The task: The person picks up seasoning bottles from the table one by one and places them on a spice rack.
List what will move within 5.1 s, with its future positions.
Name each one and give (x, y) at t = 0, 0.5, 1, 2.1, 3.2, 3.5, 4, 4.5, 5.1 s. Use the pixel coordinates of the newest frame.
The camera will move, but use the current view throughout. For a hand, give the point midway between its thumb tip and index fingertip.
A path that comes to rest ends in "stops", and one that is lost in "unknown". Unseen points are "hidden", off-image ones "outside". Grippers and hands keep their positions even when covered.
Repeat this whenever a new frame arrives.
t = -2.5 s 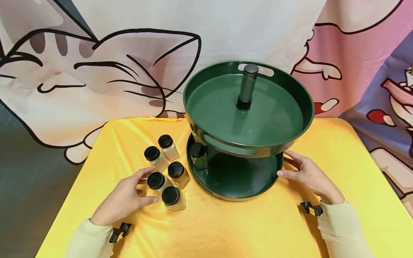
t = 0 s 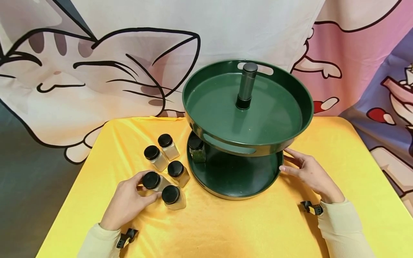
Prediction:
black-lidded glass bottle of grey seasoning: (156, 182) (146, 177) (141, 169) (184, 166) (209, 171) stops
left hand: (157, 184) (147, 178) (143, 170) (189, 169) (210, 172) stops

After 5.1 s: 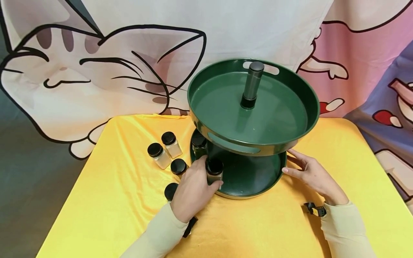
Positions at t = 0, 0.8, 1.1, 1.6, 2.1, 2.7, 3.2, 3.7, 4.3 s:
black-lidded glass bottle of grey seasoning: (215, 171) (204, 155) stops
left hand: (213, 168) (189, 175) (170, 175) (170, 187) (176, 191) stops

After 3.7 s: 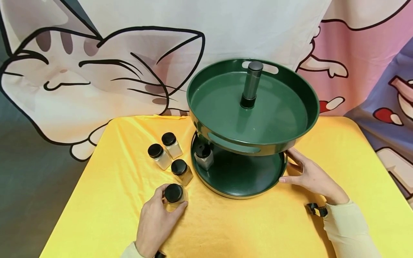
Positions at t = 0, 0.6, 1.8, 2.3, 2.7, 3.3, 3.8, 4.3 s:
black-lidded glass bottle of tan seasoning: (176, 195) (176, 194) (188, 188) (199, 182) (206, 177) (217, 173) (224, 172) (228, 171)
left hand: (177, 195) (177, 194) (188, 187) (199, 183) (205, 177) (218, 172) (226, 171) (231, 172)

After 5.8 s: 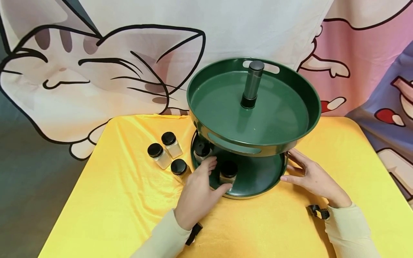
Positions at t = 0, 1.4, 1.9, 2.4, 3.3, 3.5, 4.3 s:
left hand: (224, 171) (152, 156) (148, 153) (158, 155) (159, 157) (159, 156) (155, 158)
right hand: (284, 161) (278, 165) (274, 168) (272, 170) (279, 153) (282, 151) (287, 151)

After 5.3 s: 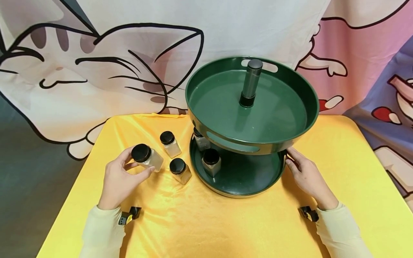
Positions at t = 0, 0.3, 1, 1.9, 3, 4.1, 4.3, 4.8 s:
black-lidded glass bottle of pale seasoning: (147, 157) (147, 158) (162, 169) (205, 175) (235, 169) (239, 167) stops
left hand: (147, 159) (147, 162) (163, 170) (208, 177) (238, 169) (241, 167) stops

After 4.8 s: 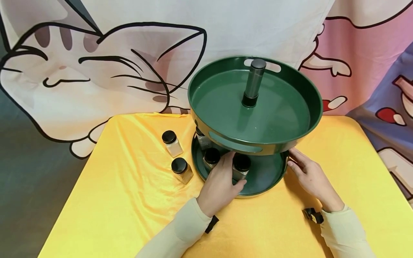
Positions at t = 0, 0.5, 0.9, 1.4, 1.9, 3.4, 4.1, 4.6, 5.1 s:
left hand: (241, 165) (234, 166) (215, 158) (190, 151) (181, 157) (183, 172) (184, 171) (182, 168) (181, 166)
right hand: (288, 153) (288, 155) (289, 155) (290, 156) (287, 159) (280, 164) (281, 162) (286, 158) (286, 158)

